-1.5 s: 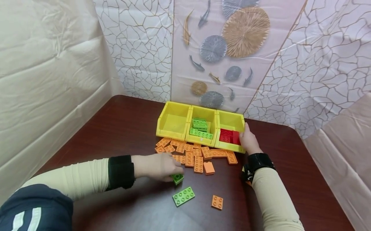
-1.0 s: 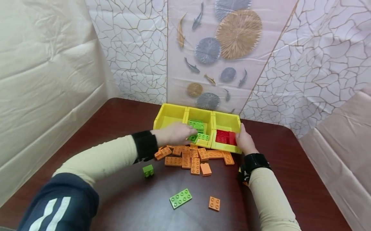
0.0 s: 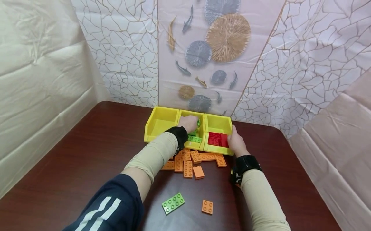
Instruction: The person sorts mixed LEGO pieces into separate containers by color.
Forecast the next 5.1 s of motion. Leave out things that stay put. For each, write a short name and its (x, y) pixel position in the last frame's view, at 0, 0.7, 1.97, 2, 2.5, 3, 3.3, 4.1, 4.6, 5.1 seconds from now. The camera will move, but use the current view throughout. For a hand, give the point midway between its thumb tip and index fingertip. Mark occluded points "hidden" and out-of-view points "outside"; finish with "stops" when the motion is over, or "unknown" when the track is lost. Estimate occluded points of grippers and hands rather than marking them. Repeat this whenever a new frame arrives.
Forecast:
green 2x4 plate: (173, 203) (173, 203) (175, 203) (175, 203) (183, 181) (194, 128) (194, 121) (192, 125) (187, 123) (187, 123)
left hand: (201, 123) (199, 129) (181, 200) (180, 200) (184, 178) (196, 135) (196, 120) (193, 120) (183, 125) (157, 149)

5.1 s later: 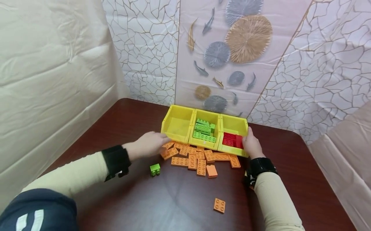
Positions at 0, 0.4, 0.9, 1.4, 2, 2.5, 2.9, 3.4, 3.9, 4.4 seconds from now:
small green brick: (155, 169) (156, 170) (178, 152) hidden hidden hidden hidden (199, 122) stops
left hand: (173, 146) (164, 168) (183, 153) (206, 122) (208, 119) (206, 120) (207, 120) (201, 126) (174, 138) (169, 152)

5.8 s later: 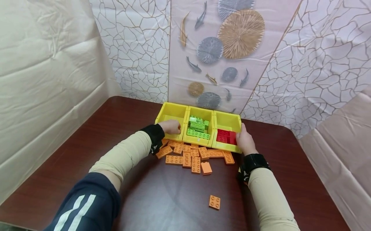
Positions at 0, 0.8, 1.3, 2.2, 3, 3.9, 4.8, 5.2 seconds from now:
orange 2x4 plate: (164, 152) (164, 152) (165, 152) (170, 130) (170, 128) hidden (165, 131) (165, 131)
left hand: (182, 132) (182, 130) (170, 150) (176, 132) (175, 127) (174, 129) (163, 145) (162, 142)

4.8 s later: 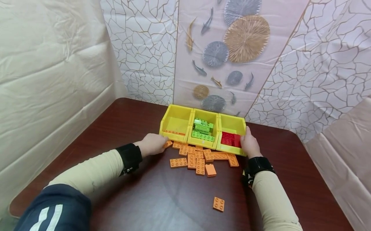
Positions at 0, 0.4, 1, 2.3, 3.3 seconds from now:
orange 2x4 plate: (168, 144) (167, 141) (176, 128) (175, 132) (171, 131)
left hand: (168, 146) (167, 143) (177, 127) (178, 132) (184, 162)

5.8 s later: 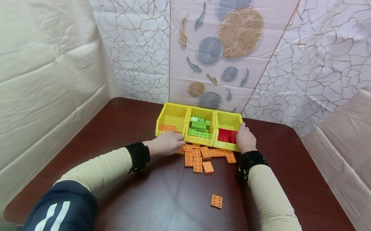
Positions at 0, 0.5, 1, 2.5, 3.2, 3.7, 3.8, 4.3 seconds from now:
orange 2x4 plate: (181, 150) (178, 151) (174, 147) (172, 127) (170, 126) (170, 126) (170, 126) hidden
orange 2x4 plate: (188, 159) (188, 159) (188, 159) (188, 159) (189, 161) (183, 160) (181, 156) (175, 119)
left hand: (186, 146) (181, 152) (176, 146) (175, 126) (194, 158) (187, 157) (185, 154) (178, 121)

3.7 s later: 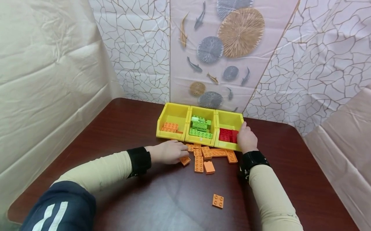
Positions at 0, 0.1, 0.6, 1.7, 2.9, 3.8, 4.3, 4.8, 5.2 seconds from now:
orange 2x4 plate: (184, 160) (182, 156) (176, 119) (174, 123) (171, 122) hidden hidden hidden hidden
orange 2x4 plate: (199, 164) (199, 164) (199, 164) (199, 164) (198, 167) (174, 121) (175, 121) (176, 121) (173, 120)
left hand: (188, 157) (186, 154) (179, 122) (176, 122) (203, 166) (179, 122) (180, 119) (179, 121) (194, 135)

